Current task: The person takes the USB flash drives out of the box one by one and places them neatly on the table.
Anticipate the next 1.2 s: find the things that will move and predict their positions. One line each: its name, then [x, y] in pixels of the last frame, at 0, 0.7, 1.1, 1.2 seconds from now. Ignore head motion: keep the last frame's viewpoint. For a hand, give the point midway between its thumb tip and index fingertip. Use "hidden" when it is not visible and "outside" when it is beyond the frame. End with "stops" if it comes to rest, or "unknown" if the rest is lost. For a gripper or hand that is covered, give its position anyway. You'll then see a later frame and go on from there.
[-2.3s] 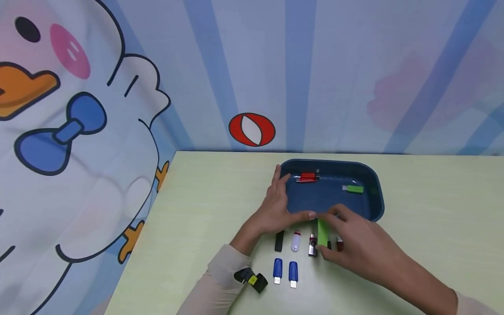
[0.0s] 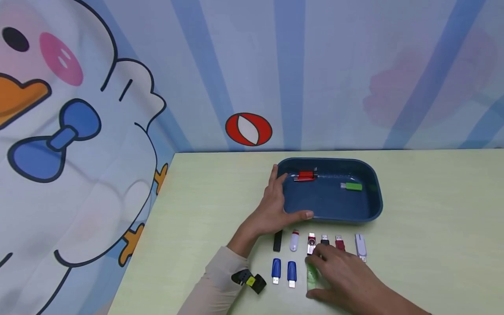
right hand: [301, 271] [302, 260] [320, 218] [323, 211]

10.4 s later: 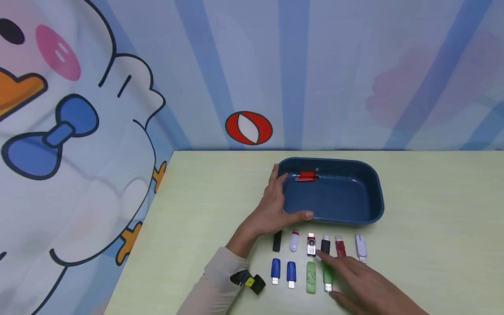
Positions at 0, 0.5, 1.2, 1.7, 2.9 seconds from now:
right hand: [315, 268] [316, 268] [316, 252] [321, 219] [308, 170]

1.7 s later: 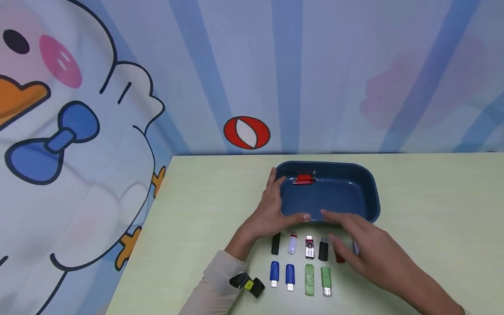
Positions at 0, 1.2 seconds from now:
right hand: [318, 221] [305, 173]

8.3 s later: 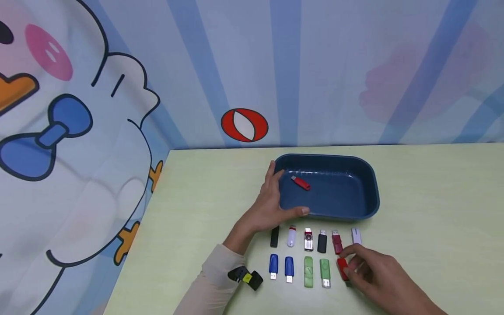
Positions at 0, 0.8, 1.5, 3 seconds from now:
right hand: [335, 258] [336, 260] [336, 260] [348, 230]

